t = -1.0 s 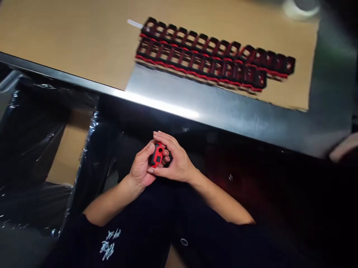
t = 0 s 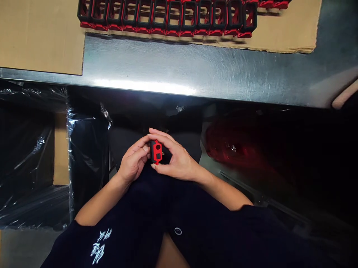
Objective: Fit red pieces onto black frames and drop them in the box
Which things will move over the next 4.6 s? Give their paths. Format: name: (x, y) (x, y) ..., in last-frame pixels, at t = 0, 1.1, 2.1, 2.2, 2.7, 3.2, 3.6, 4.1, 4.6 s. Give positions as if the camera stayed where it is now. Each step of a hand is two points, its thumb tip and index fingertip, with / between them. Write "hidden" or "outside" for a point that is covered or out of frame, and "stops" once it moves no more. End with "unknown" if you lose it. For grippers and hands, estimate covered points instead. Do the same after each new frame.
red and black watch case: (157, 152) (157, 155) (151, 152) (151, 152) (153, 153) (155, 153) (149, 154) (135, 156) (136, 157)
left hand: (151, 147)/(155, 136) (155, 159)/(151, 135) (160, 167)/(146, 134) (160, 164)/(145, 134) (156, 159)/(148, 141) (159, 165)/(138, 138) (157, 168)/(150, 136) (149, 178)/(128, 144) (150, 177)/(129, 144)
right hand: (154, 164)/(146, 136) (157, 163)/(160, 158) (153, 161)/(154, 162) (156, 162)/(153, 159) (149, 161)/(151, 153) (161, 148)/(156, 147) (147, 148)/(152, 152) (148, 152)/(146, 150) (141, 158)/(140, 156)

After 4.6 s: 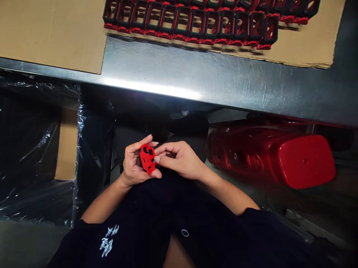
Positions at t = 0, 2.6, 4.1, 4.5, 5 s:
red and black watch case: (270, 31) hidden (171, 152) (168, 150) (169, 148)
red and black watch case: (256, 29) hidden (151, 155) (151, 157) (143, 151)
left hand: (161, 179)/(142, 145) (27, 108)/(22, 104) (165, 159)/(160, 151) (166, 161)/(163, 147) (155, 149)/(155, 138)
right hand: (154, 160)/(151, 158) (242, 45)/(249, 33) (166, 162)/(165, 134) (179, 156)/(175, 140) (168, 164)/(168, 161)

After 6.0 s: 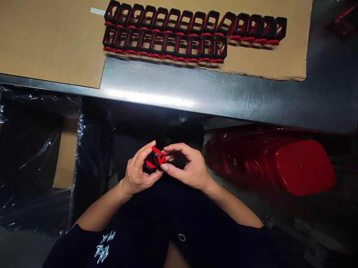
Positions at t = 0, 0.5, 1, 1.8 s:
left hand: (164, 167)/(152, 145) (165, 176)/(145, 149) (164, 174)/(156, 145) (163, 182)/(151, 150)
right hand: (162, 165)/(164, 150) (166, 158)/(160, 152) (164, 154)/(163, 156) (163, 162)/(159, 156)

